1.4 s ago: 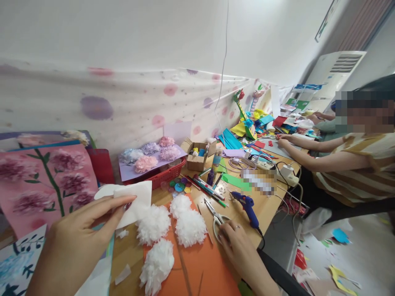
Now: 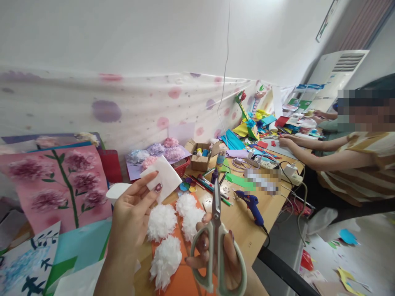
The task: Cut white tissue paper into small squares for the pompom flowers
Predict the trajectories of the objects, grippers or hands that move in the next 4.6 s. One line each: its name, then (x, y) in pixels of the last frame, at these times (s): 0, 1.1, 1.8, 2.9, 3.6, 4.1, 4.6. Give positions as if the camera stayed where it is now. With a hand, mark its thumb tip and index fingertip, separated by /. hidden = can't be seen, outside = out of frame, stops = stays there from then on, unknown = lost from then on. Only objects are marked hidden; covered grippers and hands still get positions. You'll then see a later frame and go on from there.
scissors with pale green handles: (217, 234) (216, 232) (216, 233) (220, 233) (218, 240) (219, 237) (226, 235)
small folded white tissue: (162, 178) (175, 181) (178, 184) (187, 199) (186, 201) (188, 202) (198, 206)
left hand: (164, 187)/(154, 173) (170, 191)/(168, 176) (174, 189)/(172, 182) (187, 207)/(184, 198) (185, 209)/(184, 201) (188, 210)/(187, 201) (196, 213)/(197, 207)
right hand: (227, 232)/(204, 221) (230, 218)/(198, 210) (230, 217)/(193, 219) (233, 233)/(199, 242) (222, 234)/(202, 249) (230, 224)/(200, 243) (243, 220)/(207, 255)

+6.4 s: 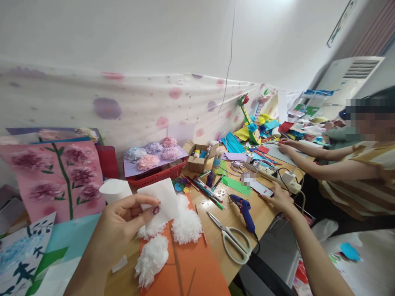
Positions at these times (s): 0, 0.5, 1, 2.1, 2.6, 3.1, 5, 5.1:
scissors with pale green handles: (228, 235) (228, 235) (228, 235) (228, 235) (228, 235) (228, 235) hidden outside
small folded white tissue: (159, 201) (149, 221) (157, 251) (160, 264) (161, 268) (165, 274) (145, 255) (145, 256)
left hand: (162, 209)/(156, 204) (149, 230)/(143, 225) (157, 257)/(155, 253) (145, 267)/(159, 258) (153, 263)/(166, 276) (159, 270)/(172, 257) (140, 270)/(138, 250) (141, 271)/(137, 251)

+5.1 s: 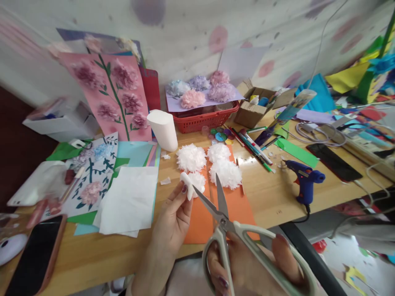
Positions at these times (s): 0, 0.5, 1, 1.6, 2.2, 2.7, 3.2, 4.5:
scissors with pale green handles: (230, 235) (235, 234) (237, 234) (238, 234) (233, 244) (233, 240) (237, 234) (272, 198)
small folded white tissue: (187, 185) (189, 185) (200, 194) (203, 201) (199, 201) (214, 212) (208, 207) (210, 215)
left hand: (183, 193)/(180, 179) (186, 190)/(182, 183) (198, 197)/(193, 197) (200, 202)/(181, 216) (194, 202)/(172, 217) (215, 213)/(188, 222) (205, 208)/(181, 217) (212, 222)/(215, 232)
right hand: (289, 238)/(230, 277) (277, 228)/(227, 265) unknown

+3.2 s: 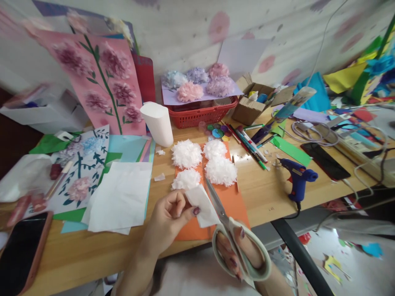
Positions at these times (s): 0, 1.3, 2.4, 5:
scissors with pale green handles: (231, 232) (267, 197) (267, 197) (217, 243)
small folded white tissue: (202, 206) (204, 214) (203, 211) (177, 184)
left hand: (199, 206)/(175, 215) (206, 221)/(208, 231) (193, 214)/(207, 215) (174, 184)/(177, 188)
right hand: (226, 224)/(222, 252) (208, 219)/(200, 220) (215, 218)/(201, 207) (253, 240)/(192, 276)

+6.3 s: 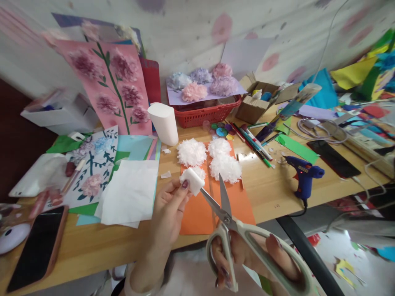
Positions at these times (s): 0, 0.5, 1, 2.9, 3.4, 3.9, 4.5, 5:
scissors with pale green handles: (235, 230) (235, 231) (237, 231) (264, 184) (262, 184) stops
small folded white tissue: (193, 181) (192, 183) (206, 196) hidden (168, 153) stops
white tissue sheet: (129, 192) (129, 192) (129, 192) (129, 192) (129, 192) (124, 189) (126, 190) (102, 192)
left hand: (190, 181)/(189, 180) (189, 184)/(184, 182) (201, 196)/(200, 200) unknown
right hand: (272, 233)/(228, 263) (277, 237)/(239, 273) (284, 232)/(225, 258) (264, 190)/(261, 191) (261, 189)/(260, 190) (261, 189)/(261, 188) (253, 194)/(254, 191) (224, 201)/(223, 188)

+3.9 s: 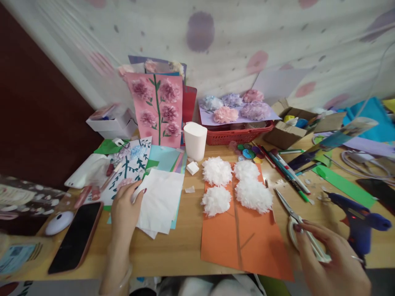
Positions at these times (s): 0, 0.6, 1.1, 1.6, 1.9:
white tissue sheet: (159, 200) (160, 201) (159, 204) (220, 229) (226, 228)
left hand: (142, 189)/(142, 183) (140, 198)/(138, 196) (136, 200)/(130, 196) (189, 207)/(185, 204) (184, 195)/(192, 192)
right hand: (300, 229)/(299, 227) (287, 232)/(288, 228) (256, 234)/(253, 218) (233, 232)/(220, 229) (246, 228)/(240, 237)

